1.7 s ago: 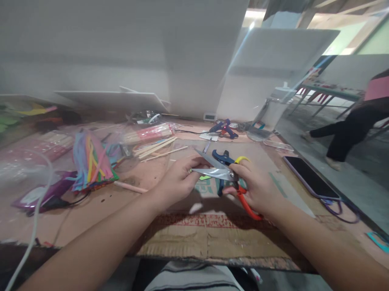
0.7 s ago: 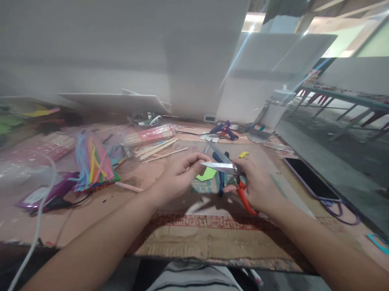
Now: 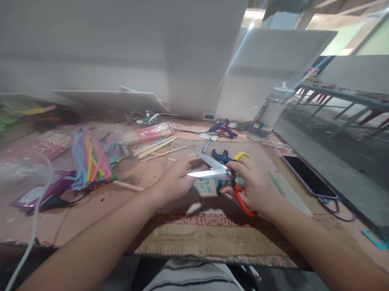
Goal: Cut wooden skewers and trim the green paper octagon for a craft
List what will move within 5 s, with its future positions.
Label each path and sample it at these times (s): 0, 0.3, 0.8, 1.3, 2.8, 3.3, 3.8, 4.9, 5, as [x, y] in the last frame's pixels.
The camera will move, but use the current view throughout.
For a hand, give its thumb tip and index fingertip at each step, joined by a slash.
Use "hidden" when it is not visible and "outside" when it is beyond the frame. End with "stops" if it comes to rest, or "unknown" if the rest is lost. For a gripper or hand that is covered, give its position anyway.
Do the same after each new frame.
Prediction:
scissors with red and yellow handles: [229, 173] [230, 174] [231, 169] [229, 173] [258, 154] stops
blue cutting pliers: [222, 158] [222, 158] [222, 158] [222, 158] [222, 158] [222, 158] [225, 154] [244, 160] [241, 161]
short wooden skewer piece: hidden hidden hidden hidden [186, 145] [188, 146] [189, 148] [200, 153] [201, 153]
left hand: [198, 177]/[215, 168] [203, 173]/[213, 172] [206, 166]/[211, 166] [201, 170]/[210, 168] [198, 157]/[183, 168] unknown
right hand: [220, 187]/[224, 170] [222, 188]/[225, 173] [222, 183]/[228, 167] [221, 187]/[226, 170] [260, 158]/[258, 149] [236, 170]/[238, 163] [229, 168]/[241, 160] [231, 170]/[230, 153] [230, 169]/[231, 154]

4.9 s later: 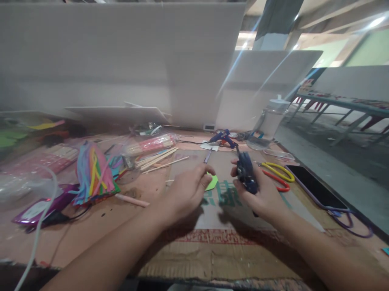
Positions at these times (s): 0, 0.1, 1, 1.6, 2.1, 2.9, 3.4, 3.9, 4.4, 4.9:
blue cutting pliers: [246, 171] [242, 173] [228, 194] [225, 195] [224, 199] [242, 177] [248, 171] [247, 170] [249, 175] [246, 170]
short wooden skewer piece: [201, 164] [202, 165] [211, 188] hidden hidden [185, 158] [175, 159] [182, 160] [178, 167] [178, 167]
wooden skewer: hidden hidden hidden hidden hidden hidden hidden hidden [167, 153] [190, 141]
left hand: [211, 176]/[214, 178] [203, 168]/[207, 176] [215, 189]/[218, 198] [211, 190]/[214, 202] [212, 191]/[215, 204] [182, 154]/[167, 164] [174, 144]/[179, 155] [177, 162]/[183, 158] [168, 165]/[170, 166] [176, 154]/[181, 148]
right hand: [233, 182]/[231, 164] [232, 181]/[232, 165] [230, 198]/[226, 178] [229, 200]/[227, 181] [229, 204]/[228, 186] [234, 180]/[241, 170] [243, 170]/[248, 165] [244, 170]/[248, 166] [248, 184]/[253, 167] [252, 178]/[252, 169]

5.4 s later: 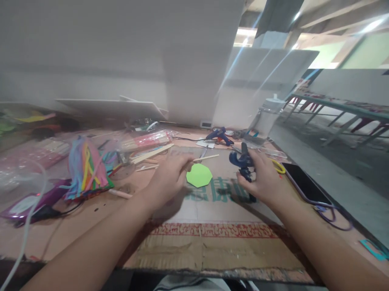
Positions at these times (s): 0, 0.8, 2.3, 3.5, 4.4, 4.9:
blue cutting pliers: [244, 162] [220, 174] [229, 185] [223, 183] [220, 182] [224, 186]
wooden skewer: [205, 158] [207, 171] [214, 180] hidden hidden [215, 182]
left hand: [190, 164]/[197, 163] [211, 179]/[202, 190] [207, 183]/[205, 195] [199, 188]/[207, 193] [202, 183]/[210, 190] [206, 182]/[208, 191]
right hand: [239, 172]/[242, 149] [224, 183]/[220, 161] [230, 189]/[232, 174] [233, 190]/[227, 179] [228, 192]/[222, 179] [227, 187]/[224, 160]

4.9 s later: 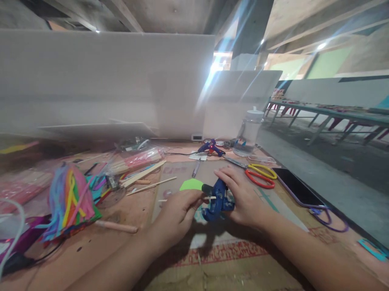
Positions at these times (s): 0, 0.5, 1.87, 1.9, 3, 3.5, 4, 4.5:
blue cutting pliers: [218, 201] [216, 195] [227, 181] [227, 180] [223, 175] stops
green paper octagon: [191, 186] [191, 186] [191, 186] [191, 186] [191, 186] [184, 183] stops
wooden skewer: [208, 198] hidden [196, 182] [194, 180] [195, 205] [189, 192] [186, 191] [200, 196]
left hand: [199, 199]/[203, 209] [197, 203]/[202, 211] [192, 186]/[197, 190] [190, 184]/[195, 187] [193, 208]/[195, 209] [189, 193]/[189, 195] [187, 191]/[186, 193] [204, 198]/[203, 206]
right hand: [222, 201]/[214, 174] [231, 193]/[219, 178] [236, 188]/[231, 181] [237, 187]/[231, 179] [225, 185]/[229, 171] [223, 182]/[219, 183] [211, 216]/[200, 202] [208, 206]/[203, 199]

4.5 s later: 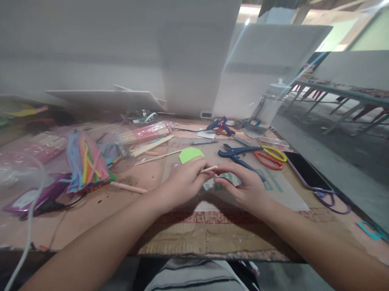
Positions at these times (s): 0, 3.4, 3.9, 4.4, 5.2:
scissors with red and yellow handles: [259, 149] [244, 155] [230, 170] stops
wooden skewer: [209, 169] [198, 162] [202, 160] [203, 162] [205, 164]
left hand: [214, 171]/[211, 178] [198, 158]/[202, 159] [200, 159]/[206, 161] [196, 166]/[208, 168] [206, 166]/[209, 170]
right hand: [217, 178]/[212, 171] [237, 165]/[237, 158] [226, 187]/[226, 168] [224, 191]/[226, 172] [224, 188]/[226, 172]

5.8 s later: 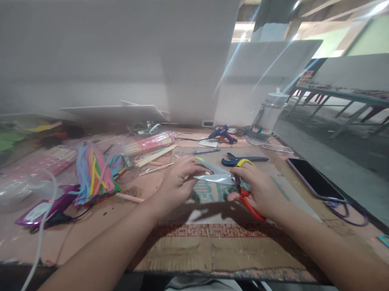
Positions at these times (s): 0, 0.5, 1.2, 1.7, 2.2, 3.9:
left hand: [197, 174]/[211, 177] [193, 183]/[209, 180] [197, 164]/[205, 169] [201, 172]/[210, 171] [200, 175]/[200, 185] [199, 164]/[204, 164]
right hand: [225, 197]/[229, 178] [223, 198]/[227, 179] [230, 186]/[235, 169] [230, 183]/[234, 170] [232, 179]/[237, 168] unknown

